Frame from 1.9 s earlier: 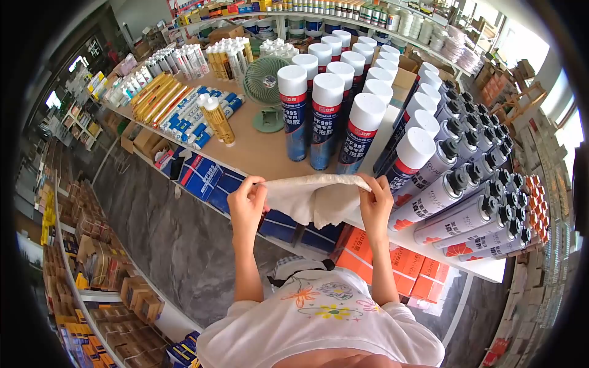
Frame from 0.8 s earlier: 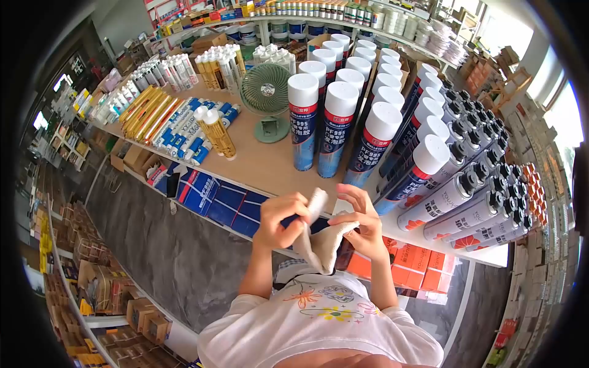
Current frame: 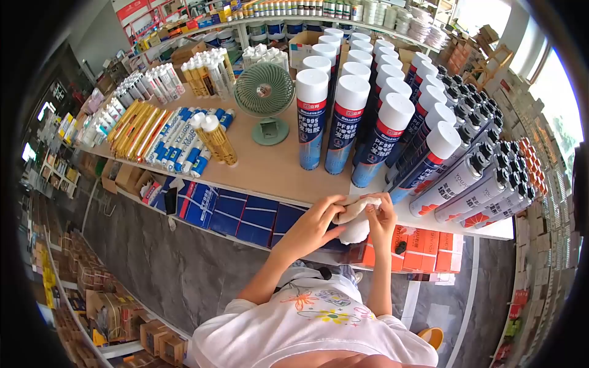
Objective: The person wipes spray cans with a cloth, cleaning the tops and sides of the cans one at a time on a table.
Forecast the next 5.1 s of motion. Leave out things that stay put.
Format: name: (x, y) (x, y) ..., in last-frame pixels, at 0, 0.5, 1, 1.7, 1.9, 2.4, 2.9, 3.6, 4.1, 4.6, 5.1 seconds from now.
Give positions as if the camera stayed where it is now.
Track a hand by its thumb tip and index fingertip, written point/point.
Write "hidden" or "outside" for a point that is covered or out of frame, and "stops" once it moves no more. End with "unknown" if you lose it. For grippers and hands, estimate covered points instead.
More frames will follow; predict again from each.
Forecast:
off-white cloth: (355, 218) (342, 235) (349, 238) (319, 218) (338, 223) (349, 238) (348, 232) (364, 211) (384, 213) (387, 197) (363, 199)
left hand: (344, 230)/(341, 215) (332, 228)/(325, 219) (348, 236)/(344, 219) (331, 211)/(316, 210) (365, 243)/(354, 235) (355, 217)/(343, 212) (343, 216)/(341, 200) (356, 203)/(347, 190) (368, 210)/(370, 191) (382, 207)/(379, 180) (356, 205)/(350, 182)
right hand: (366, 203)/(364, 200) (369, 220)/(368, 215) (355, 229)/(353, 220) (345, 229)/(337, 228) (344, 226)/(331, 216) (371, 225)/(350, 215) (379, 222)/(355, 214) (386, 215)/(378, 208) (408, 207)/(399, 193) (419, 195)/(425, 180) (402, 169)/(432, 162)

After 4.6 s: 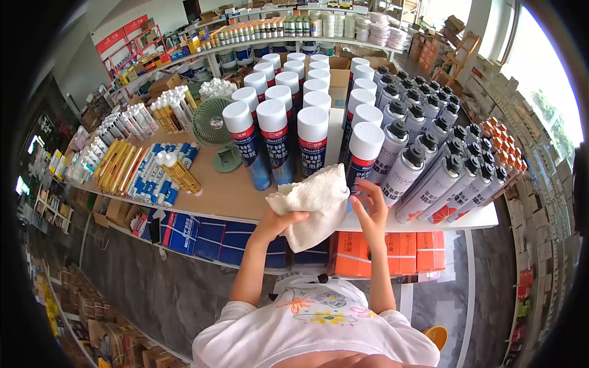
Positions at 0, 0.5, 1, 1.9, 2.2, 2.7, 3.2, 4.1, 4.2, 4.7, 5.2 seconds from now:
off-white cloth: (313, 206) (291, 211) (270, 202) (232, 145) (287, 152) (291, 152) (294, 151) (289, 155) (291, 157) (297, 150) (295, 143)
blue spray can with white cap: (360, 164) (359, 170) (352, 180) (295, 176) (298, 190) (295, 194) (287, 199) (286, 205) (285, 205) (286, 207) (295, 187)
left hand: (305, 216)/(305, 191) (282, 217)/(280, 197) (261, 208)/(261, 190) (232, 161)/(219, 148) (273, 163)/(278, 141) (282, 169)/(297, 143) (291, 167)/(295, 140) (282, 167)/(283, 150) (288, 169)/(291, 154) (287, 166)/(290, 146) (288, 156)/(291, 135)
right hand: (349, 200)/(356, 184) (338, 176)/(371, 164) (329, 185)/(359, 177) (275, 187)/(301, 169) (278, 191)/(307, 172) (279, 192)/(309, 170) (281, 171)/(306, 156) (280, 178)/(305, 164) (281, 177)/(307, 163) (285, 170)/(315, 155) (280, 166)/(318, 155)

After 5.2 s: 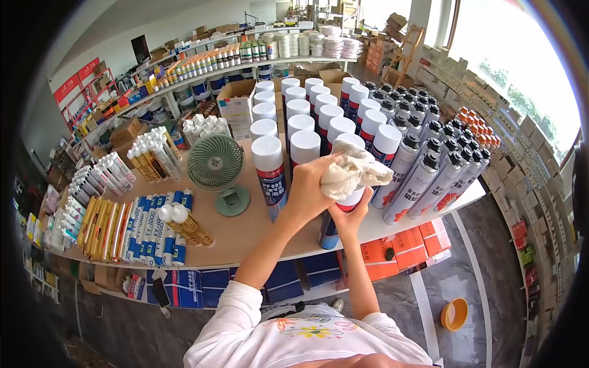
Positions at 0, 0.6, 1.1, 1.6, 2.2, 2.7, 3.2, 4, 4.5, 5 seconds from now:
off-white cloth: (352, 172) (369, 183) (343, 178) (274, 206) (346, 198) (354, 189) (322, 194) (310, 185) (320, 174) (338, 170)
blue spray can with white cap: (339, 213) (331, 231) (336, 219) (339, 209) hidden hidden (338, 210) (331, 214) stops
left hand: (347, 185)/(346, 165) (366, 197)/(371, 179) (343, 190)/(338, 169) (252, 206)/(251, 195) (341, 221)/(338, 205) (352, 217)/(354, 205) (332, 207)/(321, 196) (311, 195)/(308, 185) (313, 180)/(314, 174) (326, 173)/(329, 168)
right hand: (325, 197)/(358, 179) (323, 205)/(349, 183) (323, 198)/(355, 180) (323, 207)/(363, 173) (322, 220)/(339, 206) (323, 227)/(328, 217) (317, 226)/(340, 208) (317, 238)/(329, 203) (321, 240)/(322, 207) (322, 244)/(318, 214)

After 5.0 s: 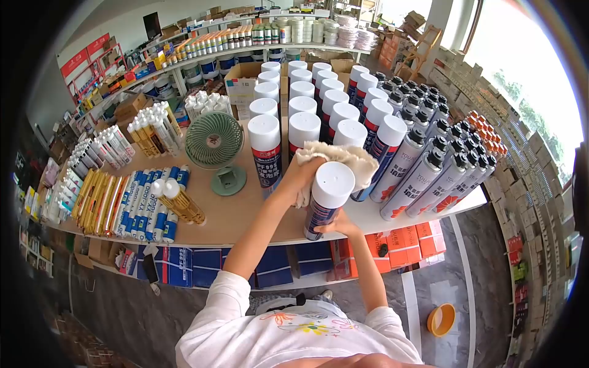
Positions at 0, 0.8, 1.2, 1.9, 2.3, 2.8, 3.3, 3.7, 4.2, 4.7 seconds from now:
off-white cloth: (337, 156) (313, 157) (322, 159) (325, 191) (345, 181) (278, 188) (318, 177) (324, 199) (331, 205) (335, 205)
blue spray can with white cap: (325, 203) (326, 200) (328, 201) (349, 182) (343, 186) (336, 192) (319, 226) (347, 184) (338, 179) (337, 178)
left hand: (324, 158)/(327, 154) (314, 170)/(306, 160) (320, 170)/(311, 156) (329, 206)/(324, 193) (335, 205)/(343, 193) (272, 199)/(263, 185) (310, 199)/(305, 178) (323, 218)/(326, 205) (326, 224)/(336, 213) (335, 223)/(348, 213)
right hand: (313, 233)/(313, 201) (311, 225)/(317, 196) (310, 218)/(322, 194) (321, 202)/(344, 195) (304, 209)/(323, 196) (315, 202)/(349, 193) (310, 202)/(340, 190) (324, 203)/(344, 196) (312, 211)/(335, 204) (311, 204)/(339, 200)

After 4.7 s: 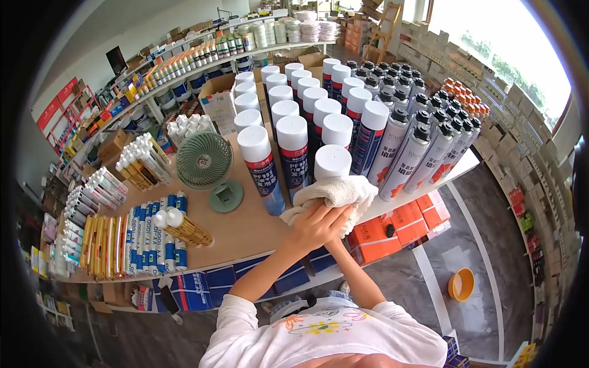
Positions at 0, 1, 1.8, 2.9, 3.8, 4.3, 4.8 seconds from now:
off-white cloth: (337, 198) (359, 169) (313, 182) (369, 169) (321, 171) (310, 190) (311, 194)
blue spray can with white cap: (331, 172) (332, 204) (337, 201) (325, 195) (335, 209) (340, 181) (324, 171)
left hand: (341, 215)/(351, 203) (353, 183)/(357, 163) (319, 190)/(314, 179) (362, 169)/(352, 160) (320, 182)/(310, 166) (320, 202)/(313, 193) (312, 208)/(314, 200)
right hand: (312, 202)/(338, 193) (311, 203)/(343, 196) (313, 210)/(345, 204) (306, 201)/(340, 192) (309, 218)/(333, 199) (307, 204)/(331, 193) (311, 202)/(327, 193)

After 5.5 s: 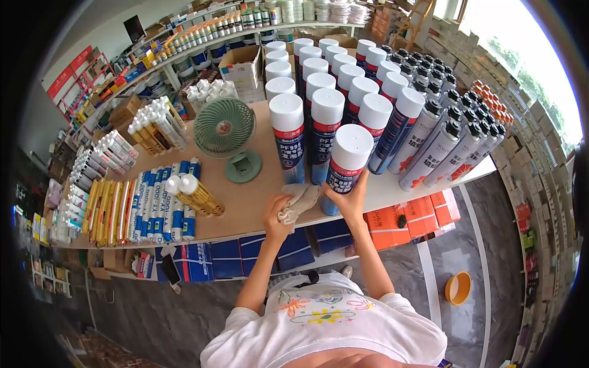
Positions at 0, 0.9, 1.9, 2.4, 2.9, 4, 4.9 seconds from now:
off-white cloth: (298, 201) (301, 214) (291, 198) (326, 198) (327, 200) (331, 199) (310, 196)
blue spray can with white cap: (344, 173) (341, 171) (341, 171) (342, 170) (338, 171) (336, 170) (331, 176)
left hand: (294, 209)/(291, 198) (290, 219)/(289, 204) (291, 210)/(285, 189) (322, 214)/(325, 209) (330, 216)/(324, 215) (324, 210)/(335, 200) (312, 195)/(306, 179)
right hand: (325, 184)/(352, 168) (324, 210)/(327, 200) (369, 141)/(365, 133) (329, 147)/(334, 143) (324, 145)/(329, 142) stops

